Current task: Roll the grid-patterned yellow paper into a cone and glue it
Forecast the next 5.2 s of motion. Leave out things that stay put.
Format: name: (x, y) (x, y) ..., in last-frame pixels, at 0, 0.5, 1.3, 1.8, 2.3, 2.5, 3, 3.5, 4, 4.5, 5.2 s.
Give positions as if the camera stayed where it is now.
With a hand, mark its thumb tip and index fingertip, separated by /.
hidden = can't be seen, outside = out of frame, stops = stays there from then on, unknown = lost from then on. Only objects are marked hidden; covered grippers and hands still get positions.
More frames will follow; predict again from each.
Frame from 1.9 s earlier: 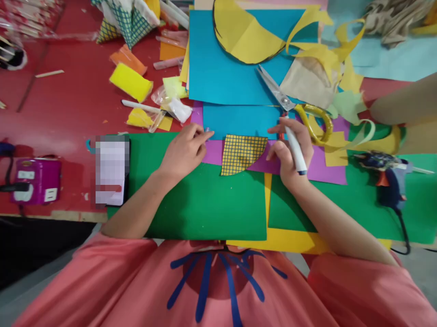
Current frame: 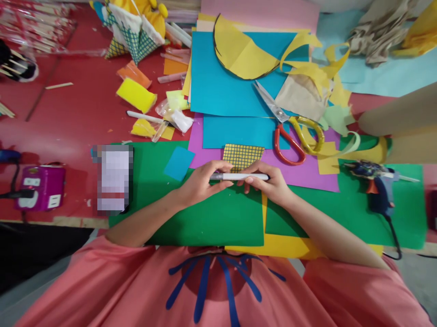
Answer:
grid-patterned yellow paper: (241, 158) (241, 158) (241, 158) (238, 160) (228, 161) (229, 163) (225, 166) (225, 166) (234, 161) (235, 163) (238, 163)
white marker pen: (241, 176) (239, 180) (202, 134) (200, 130) stops
clear pen cap: (216, 176) (216, 181) (184, 139) stops
left hand: (230, 183)/(231, 167) (229, 184)/(233, 179) (192, 138)/(193, 120) (205, 159)/(219, 168) (210, 155)/(230, 148) (224, 165)/(230, 148) (222, 167)/(232, 146) (222, 166)/(231, 145) (224, 164)/(235, 153) (227, 167)/(235, 154) (231, 179)/(238, 156)
right hand: (245, 179)/(241, 176) (243, 182)/(241, 187) (260, 158)/(259, 145) (262, 154)/(265, 155) (246, 187)/(245, 188) (241, 194)/(238, 193) (242, 192)/(224, 185) (242, 190)/(231, 184) (246, 181)/(240, 179) (249, 175)/(248, 176) (250, 164)/(251, 170)

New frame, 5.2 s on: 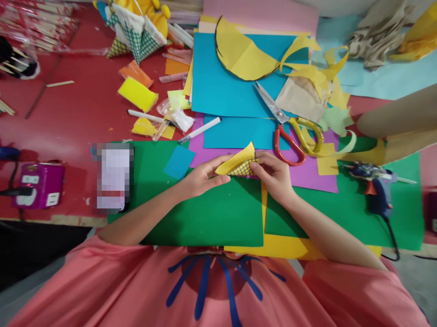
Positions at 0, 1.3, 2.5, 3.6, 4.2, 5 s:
grid-patterned yellow paper: (238, 163) (240, 164) (238, 165) (225, 153) (220, 154) (219, 151)
left hand: (231, 178)/(238, 155) (226, 176)/(237, 164) (215, 155)/(225, 147) (226, 164)/(215, 151) (223, 162)/(221, 156) (223, 160)/(217, 157)
right hand: (250, 164)/(251, 170) (250, 174)/(249, 172) (253, 168)/(258, 169) (234, 183)/(238, 157) (244, 173)/(246, 164) (249, 163)/(249, 161)

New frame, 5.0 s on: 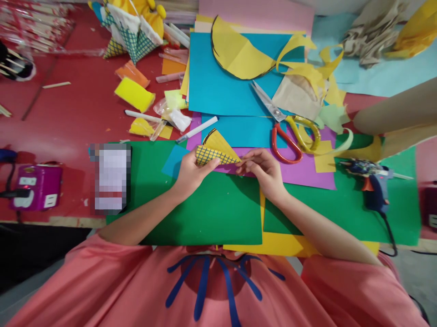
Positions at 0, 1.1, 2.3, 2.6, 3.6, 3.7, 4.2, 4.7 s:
grid-patterned yellow paper: (216, 150) (221, 153) (232, 170) (232, 170) (232, 170) (232, 170) (234, 174) (234, 176)
left hand: (221, 159)/(215, 156) (224, 162)/(207, 141) (227, 170)/(228, 152) (224, 169)/(229, 155) (226, 169)/(229, 156) (228, 171)/(229, 153) (227, 170)/(233, 160) (227, 172)/(235, 160)
right hand: (247, 161)/(246, 159) (240, 166)/(245, 154) (244, 164)/(243, 162) (244, 162)/(243, 162) (245, 162)/(245, 163) (245, 162)/(245, 163) (244, 167)/(241, 164) (240, 168)/(240, 167)

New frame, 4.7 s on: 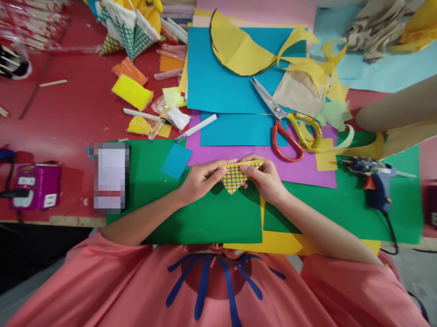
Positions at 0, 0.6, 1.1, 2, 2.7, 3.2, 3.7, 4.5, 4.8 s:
left hand: (227, 171)/(235, 159) (228, 172)/(237, 160) (229, 175)/(235, 160) (227, 172)/(235, 168) (226, 169)/(231, 164) (229, 165)/(229, 168) (227, 167)/(230, 167) (229, 170)/(229, 168) (227, 169)/(223, 157)

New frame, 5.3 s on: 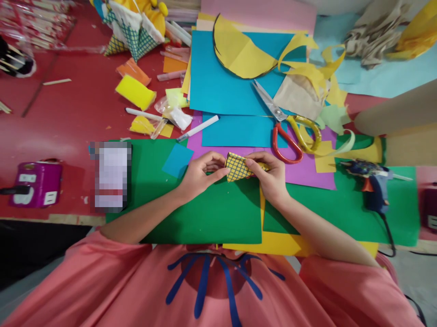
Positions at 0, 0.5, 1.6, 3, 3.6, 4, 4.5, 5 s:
grid-patterned yellow paper: (238, 167) (237, 167) (225, 186) (229, 166) (226, 168) (224, 174) (225, 170) (228, 172)
left hand: (230, 170)/(222, 163) (231, 171)/(229, 167) (228, 169)/(222, 177) (218, 157)/(217, 160) (219, 158)/(217, 162) (225, 162)/(228, 167) (223, 162)/(228, 166) (228, 172)/(233, 171)
right hand: (246, 161)/(245, 159) (244, 164)/(243, 160) (231, 178)/(228, 165) (239, 169)/(236, 159) (243, 172)/(233, 158) (240, 174)/(229, 164) (238, 171)/(229, 160) (238, 170)/(230, 164)

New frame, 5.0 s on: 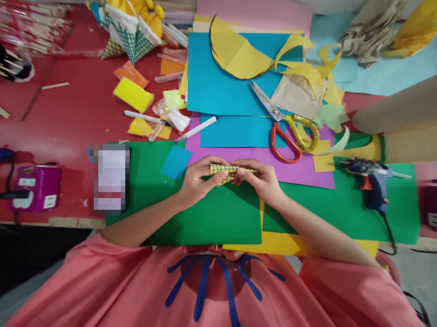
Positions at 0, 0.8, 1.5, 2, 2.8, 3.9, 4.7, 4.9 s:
left hand: (226, 173)/(231, 172) (228, 173)/(230, 173) (220, 163)/(220, 172) (218, 160)/(216, 170) (218, 160)/(217, 169) (219, 159)/(219, 166) (219, 158)/(222, 166) (220, 159)/(223, 166)
right hand: (237, 171)/(229, 165) (237, 172)/(231, 166) (242, 164)/(236, 159) (245, 167)/(239, 160) (243, 172)/(236, 159) (243, 170)/(234, 162) (239, 170)/(234, 157) (239, 166)/(234, 162)

